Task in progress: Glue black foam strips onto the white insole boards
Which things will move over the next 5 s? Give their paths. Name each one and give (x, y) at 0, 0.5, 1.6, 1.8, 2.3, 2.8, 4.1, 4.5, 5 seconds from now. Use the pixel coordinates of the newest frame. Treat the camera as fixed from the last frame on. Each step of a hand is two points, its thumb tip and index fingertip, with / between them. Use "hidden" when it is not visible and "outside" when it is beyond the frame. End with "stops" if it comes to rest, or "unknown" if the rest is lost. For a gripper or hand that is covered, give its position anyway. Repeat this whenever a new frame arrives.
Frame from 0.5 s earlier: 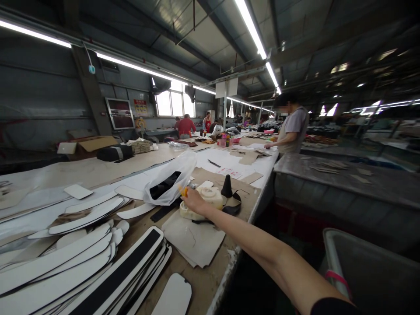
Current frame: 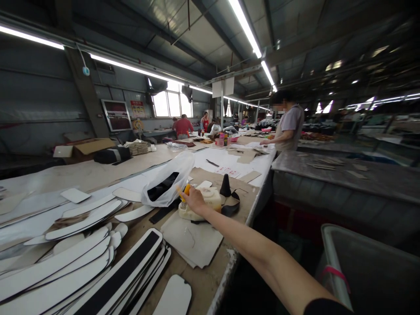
yellow-handled glue brush: (186, 191) (198, 214) (164, 311) (176, 287) (179, 280) hidden outside outside outside
right hand: (182, 193)/(186, 191) (192, 216)/(191, 216) (162, 309)/(162, 302) (174, 285)/(174, 281) (174, 282)/(174, 274) unknown

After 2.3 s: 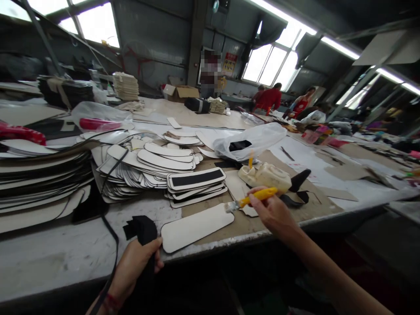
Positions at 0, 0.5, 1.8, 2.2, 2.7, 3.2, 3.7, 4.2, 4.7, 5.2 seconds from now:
yellow-handled glue brush: (253, 198) (187, 245) (205, 277) (199, 220) (197, 217) (217, 213) (224, 204) stops
bundle of black foam strips: (143, 238) (151, 267) hidden (139, 247) (143, 235) (145, 236) (149, 231) stops
black foam strip: hidden hidden (199, 299) (190, 233) (190, 232) (194, 232) stops
left hand: (166, 236)/(161, 256) (171, 262)/(174, 283) unknown
right hand: (251, 196)/(248, 194) (165, 255)/(176, 254) (207, 282)/(200, 283) (193, 225)/(199, 231) (192, 222)/(198, 226) (214, 223)/(219, 223) (223, 209)/(226, 208) (222, 210)/(225, 209) (222, 210)/(225, 209) (223, 210)/(228, 208)

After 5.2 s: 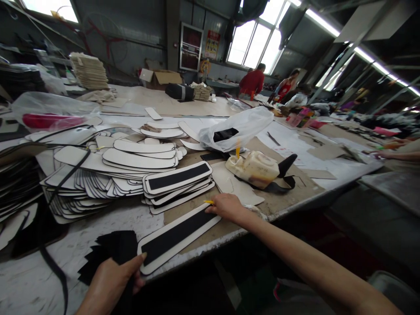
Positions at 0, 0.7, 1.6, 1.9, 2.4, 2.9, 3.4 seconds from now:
yellow-handled glue brush: (212, 202) (219, 201) (213, 154) (168, 159) (167, 165) (160, 167) (153, 165)
bundle of black foam strips: (114, 254) (110, 259) (110, 211) (103, 211) (91, 219) (89, 220) (72, 233)
white insole board: (180, 236) (182, 235) (179, 179) stops
black foam strip: (179, 235) (183, 232) (178, 180) stops
left hand: (150, 250)/(140, 275) (147, 253)/(139, 277) (133, 184)/(130, 198) (125, 193)/(123, 203) (114, 202)/(115, 209) (110, 206)/(115, 215) (97, 215)/(100, 222)
right hand: (209, 210)/(215, 206) (214, 209)/(219, 211) (208, 156)/(212, 158) (167, 167)/(171, 162) (166, 168)/(168, 166) (159, 168)/(163, 166) (155, 158)/(158, 160)

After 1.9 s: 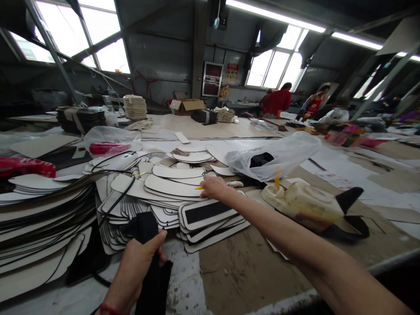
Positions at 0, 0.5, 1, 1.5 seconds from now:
yellow-handled glue brush: (202, 187) (200, 193) (193, 194) (188, 193)
bundle of black foam strips: (148, 249) (138, 258) (134, 256) (121, 274)
left hand: (168, 229)/(165, 240) (159, 241)/(157, 246) (153, 243)/(155, 251) (144, 255)/(144, 262)
right hand: (202, 196)/(205, 190) (200, 197)/(201, 193) (193, 196)/(196, 193) (191, 186)/(193, 188)

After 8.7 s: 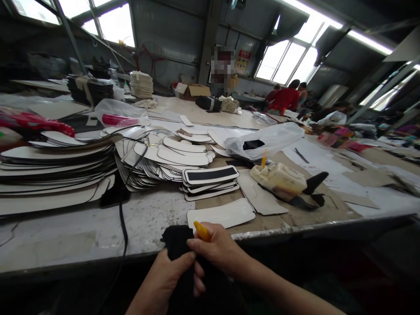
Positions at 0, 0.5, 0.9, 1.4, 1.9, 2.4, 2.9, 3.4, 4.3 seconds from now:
yellow-handled glue brush: (203, 232) (213, 240) (220, 247) (229, 255) (210, 208) (208, 210) (245, 201) (241, 200) (242, 201)
bundle of black foam strips: (180, 249) (183, 260) (185, 269) (183, 246) (172, 217) (174, 215) (175, 214) (178, 213) (179, 213)
black foam strip: hidden hidden (240, 263) (218, 276) (210, 219) (211, 220) (217, 216) stops

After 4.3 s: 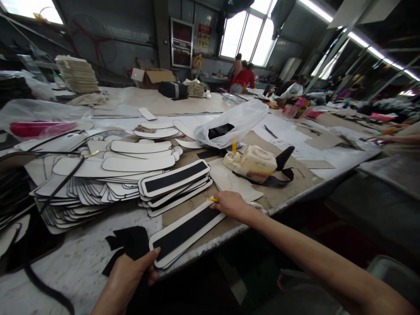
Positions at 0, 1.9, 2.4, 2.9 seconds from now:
yellow-handled glue brush: (215, 200) (247, 201) (239, 205) (242, 207)
bundle of black foam strips: (130, 249) (107, 269) (87, 285) (60, 306)
white insole board: (186, 232) (183, 239) (167, 256) (168, 257)
black foam strip: (186, 231) (182, 236) (168, 253) (169, 254)
left hand: (162, 246)/(152, 271) (140, 255)/(128, 293) unknown
right hand: (212, 208)/(216, 204) (227, 203)/(237, 202) (219, 212)/(223, 215) (219, 213)/(225, 218)

